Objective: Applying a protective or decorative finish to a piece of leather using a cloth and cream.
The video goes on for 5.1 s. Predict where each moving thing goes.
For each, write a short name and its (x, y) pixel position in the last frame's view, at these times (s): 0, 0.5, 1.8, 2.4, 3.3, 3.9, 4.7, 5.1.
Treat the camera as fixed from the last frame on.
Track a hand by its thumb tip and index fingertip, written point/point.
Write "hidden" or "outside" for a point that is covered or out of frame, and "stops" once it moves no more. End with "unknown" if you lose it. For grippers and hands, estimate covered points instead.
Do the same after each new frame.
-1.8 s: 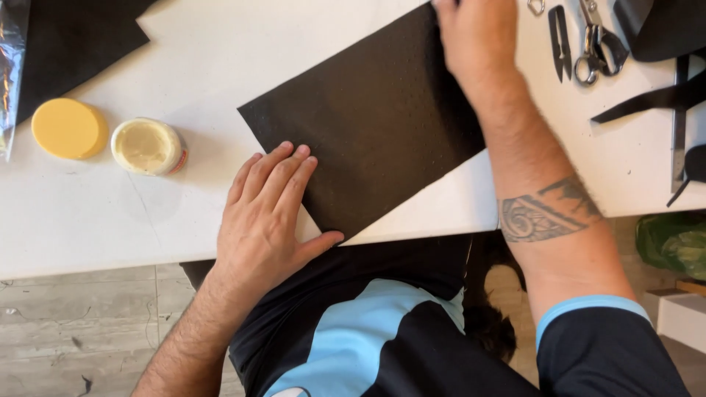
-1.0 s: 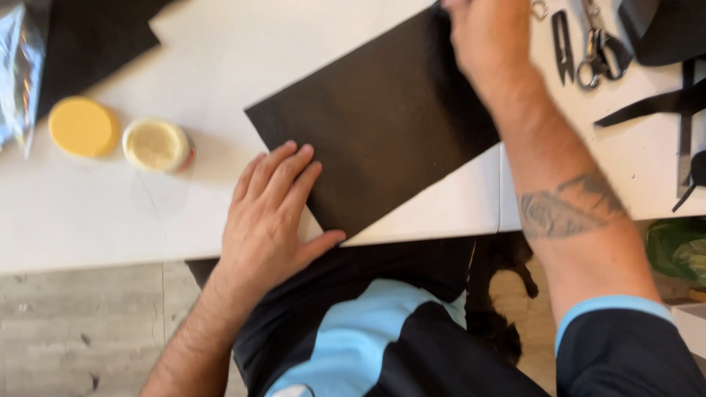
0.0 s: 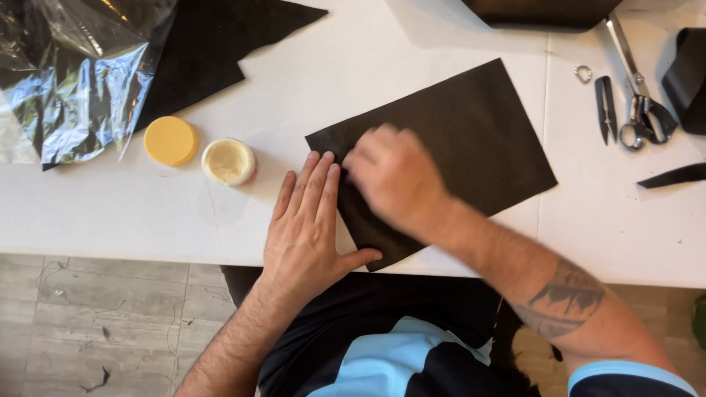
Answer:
rectangular black leather sheet: (432, 161) (433, 161) (436, 167) (447, 165) (444, 161) (439, 161) (430, 165) (434, 168)
dark crumpled cloth: (346, 171) hidden hidden (421, 230) (519, 216) (405, 205) (377, 219) (381, 194)
left hand: (384, 253)/(335, 166) (381, 254)/(323, 174) (384, 264)/(358, 184) (364, 226)/(364, 158) (385, 237)/(372, 158) (391, 254)/(367, 163) (388, 258)/(363, 167) (388, 257)/(363, 168)
right hand: (358, 155)/(361, 152) (365, 142)/(375, 139) (423, 216)/(426, 216) (409, 224)/(416, 228) (517, 215)/(520, 213) (403, 196)/(411, 198) (374, 210)/(375, 215) (378, 189)/(380, 187)

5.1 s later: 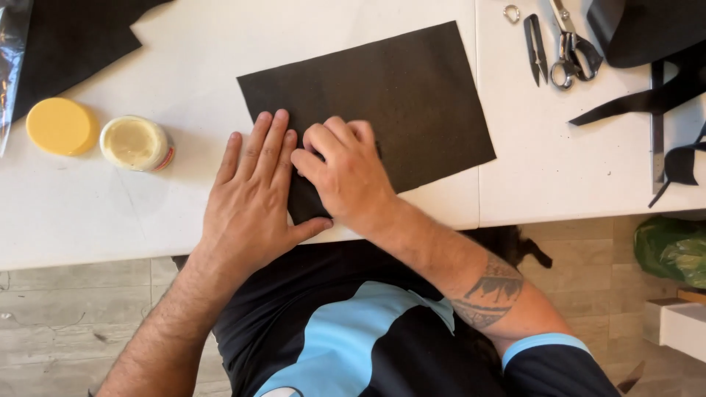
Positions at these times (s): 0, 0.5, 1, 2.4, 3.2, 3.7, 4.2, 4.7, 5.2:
rectangular black leather sheet: (368, 119) (360, 117) (344, 125) (337, 125) (342, 125) (341, 122) (345, 96) (333, 116) (338, 115)
dark crumpled cloth: (320, 154) (412, 56) (441, 178) (443, 113) (446, 81) (505, 132) (577, 193) (500, 184) (378, 193)
left hand: (334, 219)/(292, 126) (331, 221)/(290, 129) (417, 192)/(417, 98) (436, 171)/(426, 75) (438, 170)/(430, 72) (439, 171)/(426, 69) (418, 173)/(437, 72) (440, 175)/(441, 100) (326, 190)/(327, 183)
right hand: (316, 149)/(318, 147) (413, 69)/(414, 60) (447, 176)/(448, 170) (446, 113)/(450, 111) (440, 78)/(444, 75) unknown

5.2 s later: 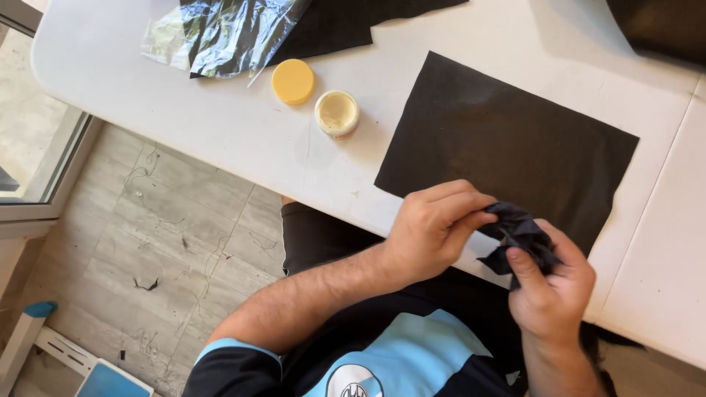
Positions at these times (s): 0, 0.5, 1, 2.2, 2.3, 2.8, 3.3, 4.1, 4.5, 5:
dark crumpled cloth: (518, 239) (517, 268) (538, 281) (581, 212) (605, 195) (500, 111) (483, 163) (630, 151) (654, 194) (668, 209)
open jar of cream: (336, 114) (336, 114) (385, 133) (439, 162) (394, 119) (371, 98) stops
left hand: (493, 213)/(495, 208) (364, 144)/(305, 85) (387, 144)/(377, 99) (439, 167)/(435, 133) (401, 142)/(388, 93) (380, 135)/(362, 91) (395, 173)/(380, 178) (403, 171)/(399, 177) stops
right hand: (509, 248)/(520, 231) (509, 266)/(522, 262) (524, 275)/(539, 281) (588, 208)/(584, 194) (611, 196)/(610, 181) (486, 107)/(487, 104) (477, 158)/(470, 157) (627, 160)/(622, 143) (644, 203)/(624, 187) (645, 212)/(631, 202)

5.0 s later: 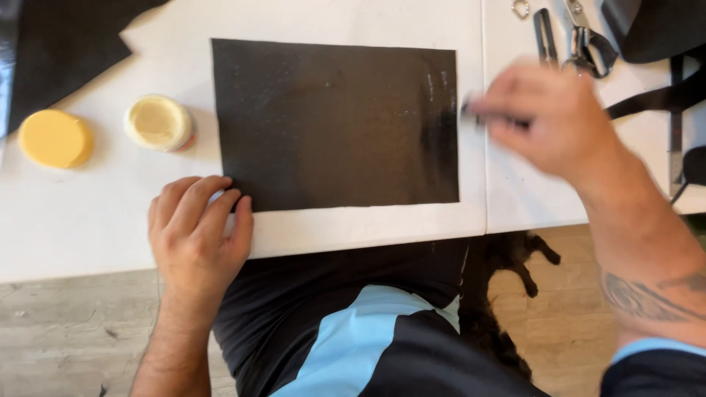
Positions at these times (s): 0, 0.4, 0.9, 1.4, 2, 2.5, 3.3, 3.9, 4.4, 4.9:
rectangular black leather sheet: (338, 125) (341, 127) (335, 126) (340, 126) (392, 143) (387, 147) (392, 143) (396, 140) (398, 123) (404, 124)
dark crumpled cloth: (491, 115) (390, 85) (372, 171) (450, 60) (462, 48) (445, 48) (380, 87) (301, 165) (440, 173) (283, 102)
left hand: (239, 189)/(238, 197) (237, 192)/(233, 198) (234, 193)/(229, 199) (256, 200)/(246, 186) (337, 245)/(312, 212) (317, 235)/(289, 205) (316, 230)/(286, 207) (306, 230)/(280, 219) (325, 204)/(276, 152) (326, 232)/(258, 143)
right hand: (476, 125)/(462, 120) (382, 91)/(399, 101) (378, 156)/(399, 165) (451, 61)/(448, 52) (458, 49)/(458, 31) (423, 60)/(420, 47) (379, 90)/(375, 81) (306, 168)/(303, 163) (423, 163)/(423, 157) (288, 116)/(286, 105)

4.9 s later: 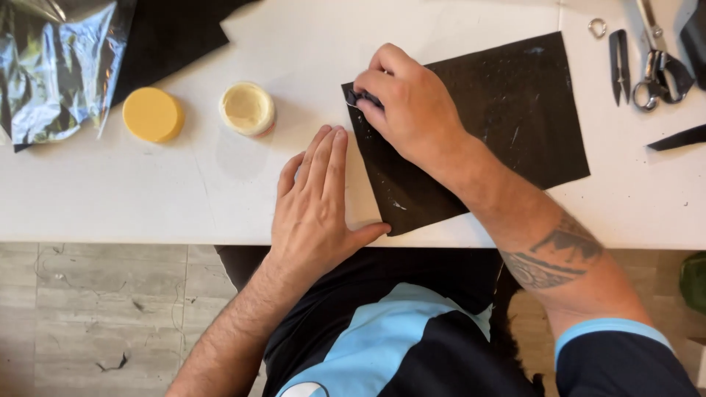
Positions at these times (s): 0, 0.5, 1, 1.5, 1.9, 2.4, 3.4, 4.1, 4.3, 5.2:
rectangular black leather sheet: (469, 130) (476, 132) (476, 130) (475, 134) (482, 132) (484, 130) (492, 131) (494, 132) (495, 135) (494, 108)
dark crumpled cloth: (363, 99) (367, 110) (409, 196) (404, 201) (390, 209) (402, 197) (471, 196) (520, 194) (625, 174) (597, 194)
left hand: (388, 228)/(343, 136) (385, 230)/(346, 133) (384, 229)/(362, 131) (385, 245)/(362, 131) (388, 244)/(364, 130) (380, 239)/(371, 127) (395, 189)/(402, 145) (402, 193)/(403, 142) (406, 196)/(407, 149) (410, 159)/(420, 156)
right hand: (364, 113)/(366, 103) (367, 117)/(370, 111) (426, 187)/(435, 187) (401, 203)/(398, 206) (389, 220)/(386, 219) (406, 192)/(400, 189) (479, 187)/(486, 183) (520, 186)/(529, 176) (603, 160)/(613, 166) (595, 173)/(593, 164)

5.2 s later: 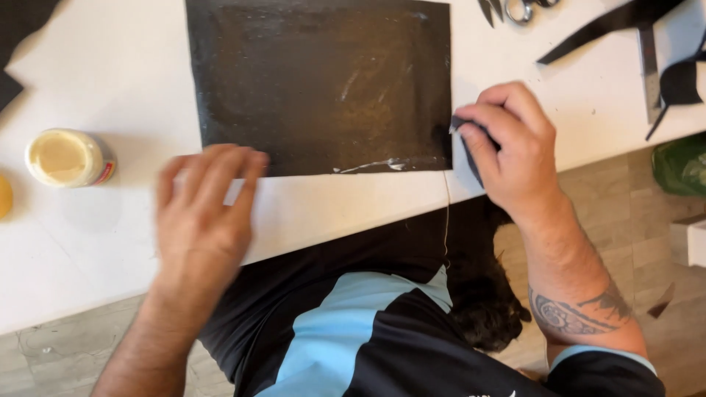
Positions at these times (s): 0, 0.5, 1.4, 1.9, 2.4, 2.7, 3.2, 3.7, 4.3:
rectangular black leather sheet: (323, 79) (317, 82) (304, 93) (301, 93) (302, 87) (302, 86) (286, 89) (284, 88) (282, 85)
dark crumpled cloth: (474, 138) (404, 144) (333, 144) (300, 147) (291, 123) (270, 150) (225, 68) (195, 58) (211, 129)
left hand: (250, 164)/(262, 157) (273, 128)/(286, 81) (160, 174)/(165, 130) (178, 171)/(170, 130) (211, 166)/(183, 132) (212, 169)/(182, 135) (210, 169)/(177, 138) (210, 170)/(194, 163) (210, 173)/(189, 170)
right hand: (467, 115)/(463, 106) (381, 160)/(387, 147) (324, 148)/(319, 152) (307, 158)/(303, 158) (302, 110)/(308, 116) (280, 120)/(298, 122) (224, 65)/(235, 70) (196, 57)/(204, 61) (199, 89)/(219, 93)

